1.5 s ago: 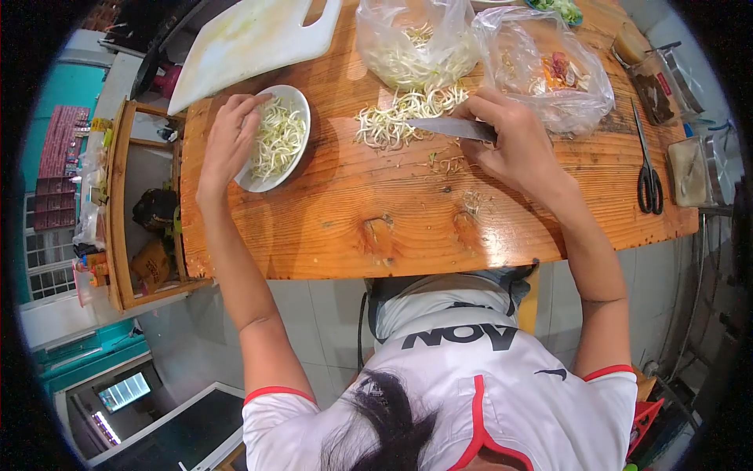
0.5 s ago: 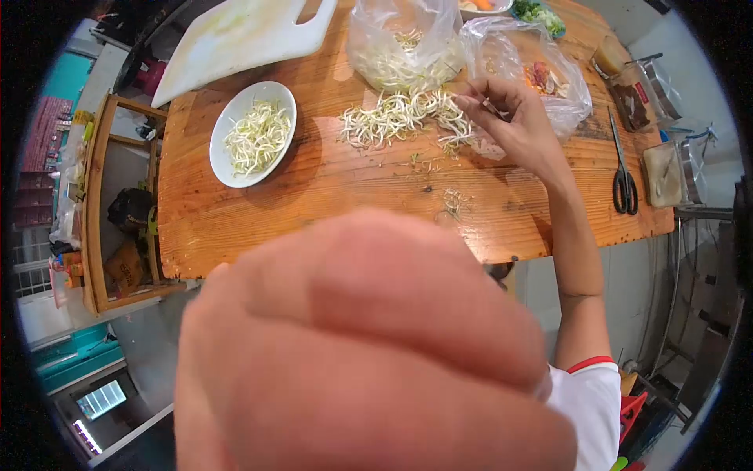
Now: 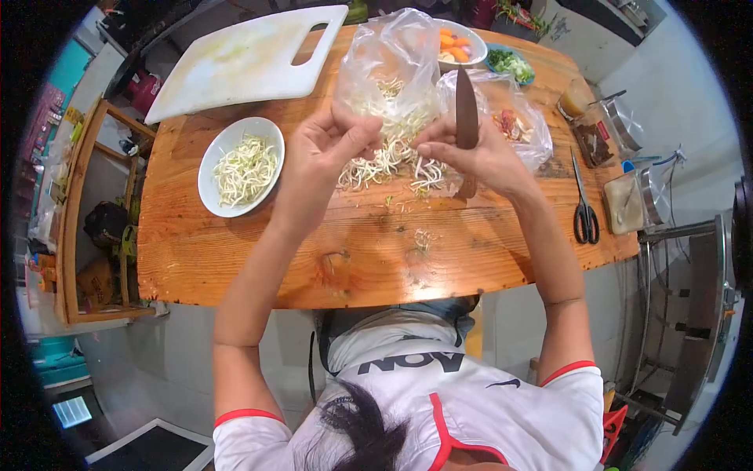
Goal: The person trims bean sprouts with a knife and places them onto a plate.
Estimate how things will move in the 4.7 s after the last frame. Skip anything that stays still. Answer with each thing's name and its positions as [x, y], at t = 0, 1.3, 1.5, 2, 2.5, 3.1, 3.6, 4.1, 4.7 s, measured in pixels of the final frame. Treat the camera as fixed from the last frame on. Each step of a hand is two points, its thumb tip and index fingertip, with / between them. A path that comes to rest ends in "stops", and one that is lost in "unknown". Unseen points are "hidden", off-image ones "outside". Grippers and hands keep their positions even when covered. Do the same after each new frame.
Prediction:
small kitchen knife with dark handle: [467, 132] [399, 179] [399, 179] [402, 179] [437, 174] [433, 187] [433, 156] [406, 176] [423, 170]
small handful of bean sprouts: hidden hidden hidden hidden [366, 181] [376, 190] [391, 181] [381, 189] [378, 203]
left hand: [374, 122]/[366, 139] [382, 186]/[387, 177] [383, 183]/[385, 181] [389, 186]/[392, 182] [370, 166]/[386, 163] [400, 192]/[403, 187] [385, 178]/[397, 170] [379, 180]/[396, 167] [391, 183]/[408, 184]
right hand: [424, 152]/[417, 140] [398, 188]/[394, 165] [399, 189]/[394, 167] [401, 189]/[400, 170] [435, 186]/[435, 172] [427, 205]/[403, 156] [424, 170]/[423, 139] [405, 187]/[401, 161] [415, 182]/[419, 162]

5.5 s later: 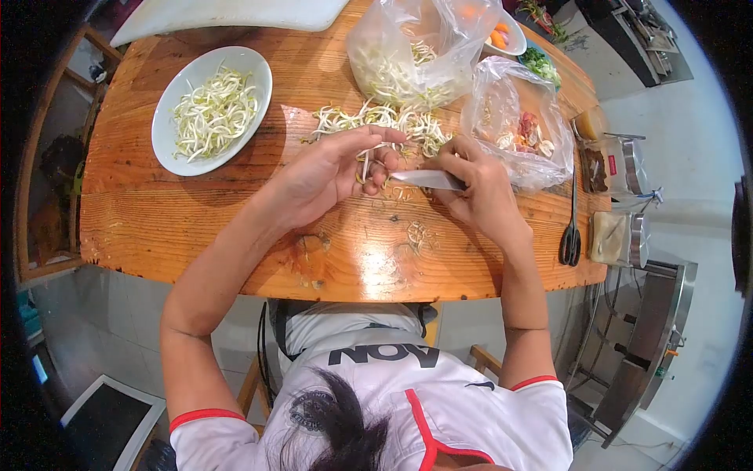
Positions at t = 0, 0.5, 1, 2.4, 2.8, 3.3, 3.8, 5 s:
small kitchen knife with dark handle: [438, 180] [462, 179] [468, 226] [421, 175] [448, 164] [421, 181] [483, 191] [424, 170]
small handful of bean sprouts: [365, 164] [370, 186] [374, 188] [382, 186] [363, 139] [344, 130] [378, 184] [366, 177]
left hand: [381, 136]/[404, 141] [401, 166]/[409, 167] [404, 162]/[415, 173] [404, 184]/[414, 174] [366, 113]/[393, 117] [351, 107]/[374, 99] [407, 162]/[419, 170] [388, 158]/[403, 159]
right hand: [440, 191]/[435, 166] [442, 187]/[444, 164] [439, 195]/[438, 179] [417, 188]/[426, 157] [431, 173]/[439, 153] [414, 193]/[413, 169] [438, 179]/[441, 163] [422, 187]/[424, 137]

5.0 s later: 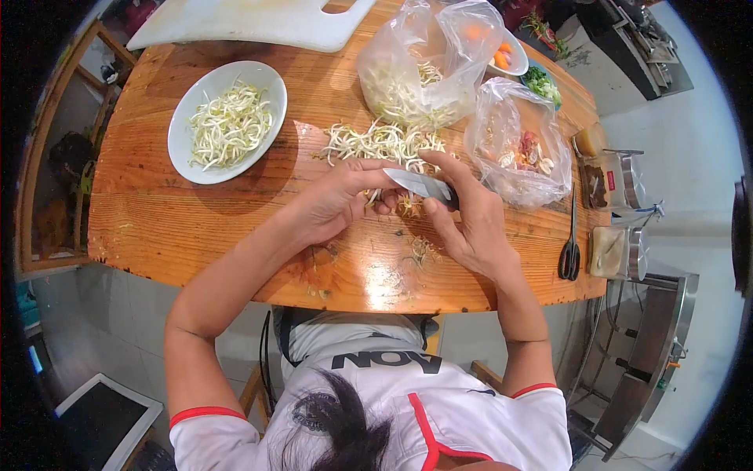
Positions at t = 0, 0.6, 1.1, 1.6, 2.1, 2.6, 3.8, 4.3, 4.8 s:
small kitchen knife with dark handle: [428, 187] [424, 184] [470, 191] [462, 219] [469, 211] [485, 210] [428, 192] stops
small handful of bean sprouts: [374, 193] [376, 198] [381, 195] [390, 206] [394, 209] [392, 195] [379, 198] stops
left hand: [395, 176]/[409, 176] [404, 182]/[412, 188] [408, 177]/[420, 178] [411, 189]/[422, 194] [419, 198]/[421, 209] [409, 197]/[410, 200] [401, 183]/[410, 184] stops
right hand: [426, 203]/[429, 157] [423, 199]/[424, 167] [437, 198]/[449, 179] [432, 206]/[434, 182] [435, 194]/[440, 185] [445, 194]/[455, 185] [425, 204]/[424, 171] [428, 199]/[426, 172] [424, 203]/[421, 174]

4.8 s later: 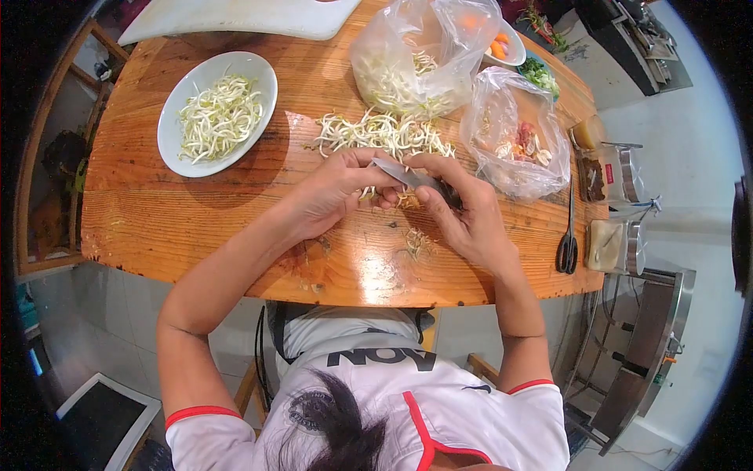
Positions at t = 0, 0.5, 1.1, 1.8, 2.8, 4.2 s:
small kitchen knife with dark handle: [418, 180] [432, 179] [415, 149] [470, 153] [495, 172] [413, 160]
small handful of bean sprouts: [369, 191] [369, 182] [324, 128] [344, 152] [358, 151] [356, 163]
left hand: [398, 178]/[401, 177] [394, 165]/[402, 167] [315, 88]/[337, 100] [365, 120]/[373, 133] [398, 164]/[404, 156] [388, 154]/[398, 147]
right hand: [418, 194]/[415, 164] [423, 192]/[430, 170] [401, 165]/[410, 149] [437, 146]/[441, 132] [439, 157]/[437, 151] [420, 172]/[412, 135]

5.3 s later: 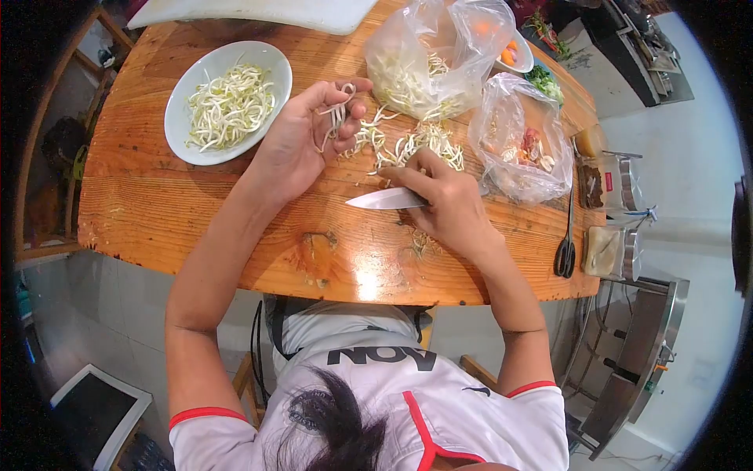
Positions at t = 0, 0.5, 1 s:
small kitchen knife with dark handle: [400, 198] [453, 186] [473, 195]
small handful of bean sprouts: [335, 117] [347, 137] [374, 176]
left hand: [344, 87]/[360, 86] [371, 107]/[376, 113] [415, 156]/[419, 165]
right hand: [408, 203]/[391, 173] [433, 183]/[430, 156] [432, 181]/[440, 164]

